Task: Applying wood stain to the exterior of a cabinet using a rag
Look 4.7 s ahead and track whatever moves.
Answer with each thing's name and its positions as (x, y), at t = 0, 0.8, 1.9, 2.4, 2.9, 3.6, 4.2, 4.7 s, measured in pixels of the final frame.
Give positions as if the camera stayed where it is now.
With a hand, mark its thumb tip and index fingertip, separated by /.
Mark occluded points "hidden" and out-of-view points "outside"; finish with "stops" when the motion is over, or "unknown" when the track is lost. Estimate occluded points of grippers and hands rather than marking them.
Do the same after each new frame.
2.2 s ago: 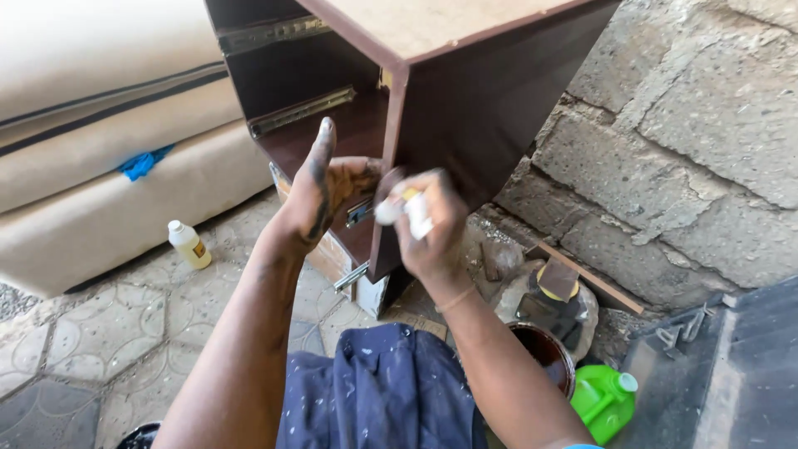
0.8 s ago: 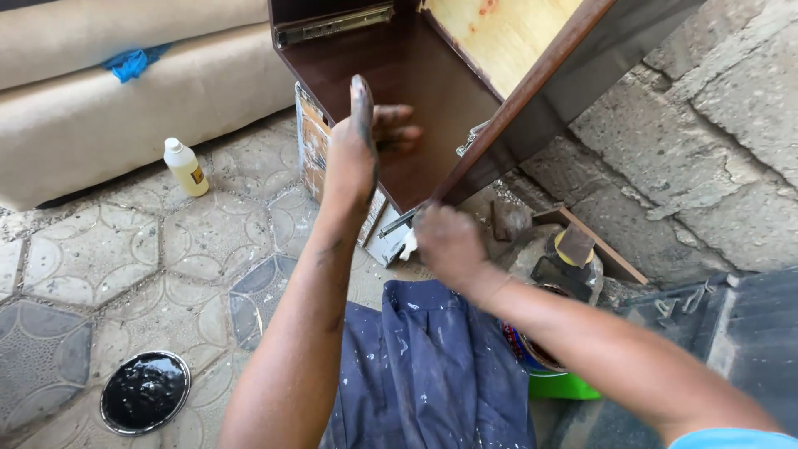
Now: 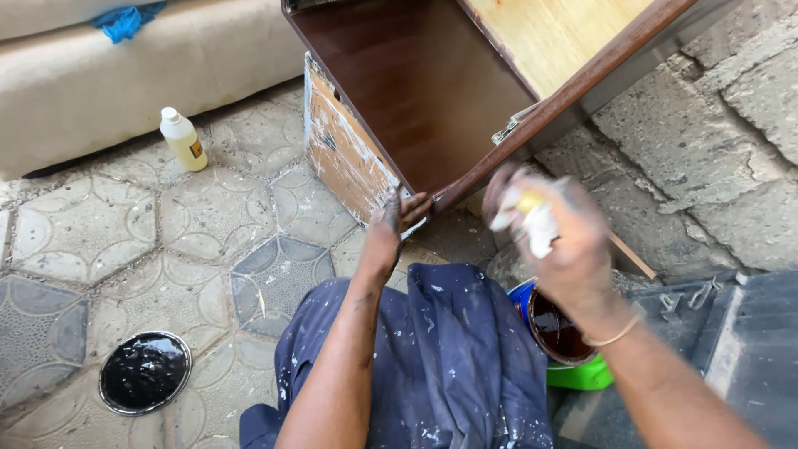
stain-soaked white rag with yellow sponge: (521, 207) outside (569, 314) (545, 317) (566, 324) (558, 323) (555, 320) (618, 251)
left hand: (387, 189)/(421, 194) (360, 168)/(407, 166) (572, 285)/(581, 281) (580, 276)/(584, 277) (591, 266)/(592, 268) (593, 263)/(597, 262) (638, 260)/(641, 257) outside
right hand: (509, 210)/(517, 185) (620, 106)/(620, 101) (566, 313)/(567, 304) (554, 317)/(548, 315) (567, 315)/(568, 319) (555, 308)/(561, 317) (555, 313)/(551, 313) (634, 246)/(607, 244)

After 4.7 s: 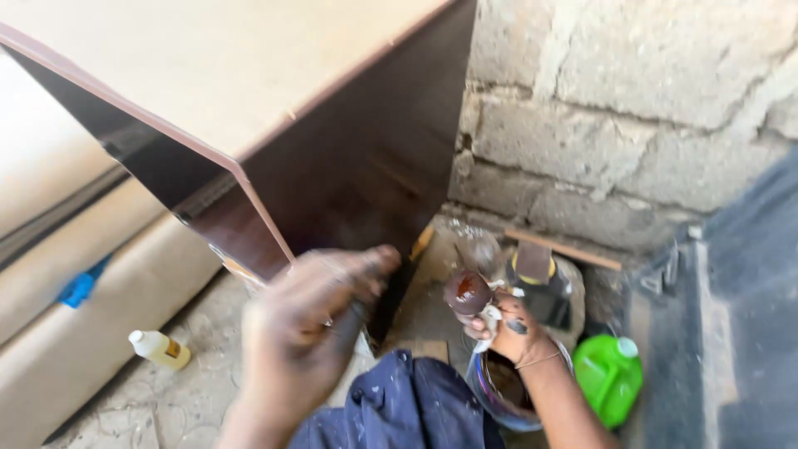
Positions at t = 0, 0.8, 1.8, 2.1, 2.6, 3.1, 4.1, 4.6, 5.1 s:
stain-soaked white rag with yellow sponge: (476, 302) (428, 101) (328, 247) (488, 49) (450, 68) (310, 204) outside (413, 14) hidden
left hand: (375, 281)/(396, 260) (329, 84)/(347, 78) (343, 43)/(316, 126) (328, 33)/(346, 97) (298, 1)/(354, 81) outside/(346, 72) outside outside outside
right hand: (486, 291)/(465, 299) (405, 113)/(410, 114) (334, 239)/(333, 235) (483, 44)/(486, 40) (452, 57)/(448, 76) (316, 201)/(317, 196) outside/(480, 3) (402, 30)/(399, 11) unknown

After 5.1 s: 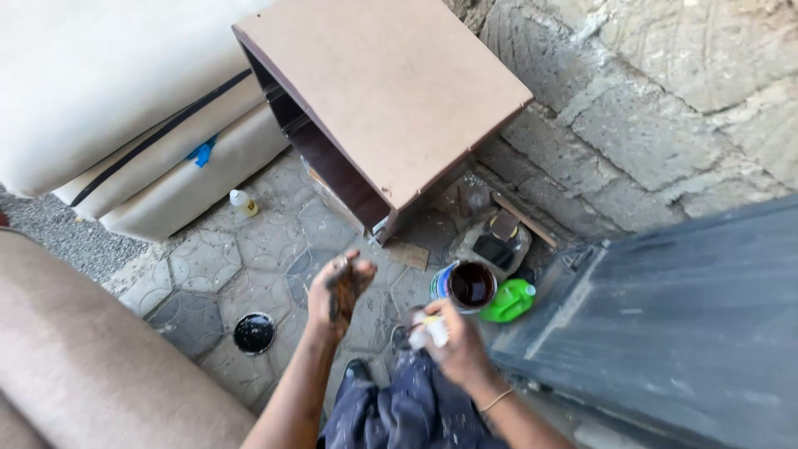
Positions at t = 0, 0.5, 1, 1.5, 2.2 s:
stain-soaked white rag with yellow sponge: (425, 329) (512, 314) (520, 265) (428, 226) (399, 223)
left hand: (348, 261)/(359, 252) (393, 273)/(399, 288) (405, 221)/(405, 224) (350, 160)/(352, 171) (345, 154)/(348, 158)
right hand: (416, 331)/(423, 317) (512, 306)/(518, 300) (522, 261)/(525, 253) (433, 221)/(440, 218) (417, 210)/(412, 214)

